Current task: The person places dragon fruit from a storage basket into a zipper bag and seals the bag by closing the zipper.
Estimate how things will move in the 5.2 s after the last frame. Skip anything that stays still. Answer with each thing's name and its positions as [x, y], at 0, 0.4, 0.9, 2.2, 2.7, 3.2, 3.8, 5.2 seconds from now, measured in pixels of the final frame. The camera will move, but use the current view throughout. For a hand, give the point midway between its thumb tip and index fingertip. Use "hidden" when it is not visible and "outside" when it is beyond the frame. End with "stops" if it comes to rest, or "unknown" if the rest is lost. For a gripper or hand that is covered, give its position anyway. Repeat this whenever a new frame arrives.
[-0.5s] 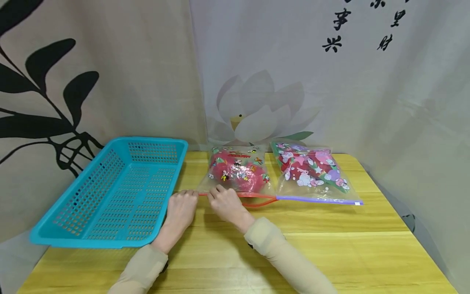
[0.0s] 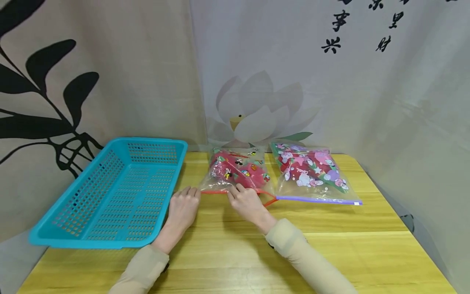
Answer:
left hand: [192, 192] [197, 190] [200, 189] [198, 193] [197, 192] [196, 192] [195, 190] [237, 157]
right hand: [229, 193] [228, 191] [233, 190] [248, 193] [248, 192] [253, 194] [273, 192] [257, 154]

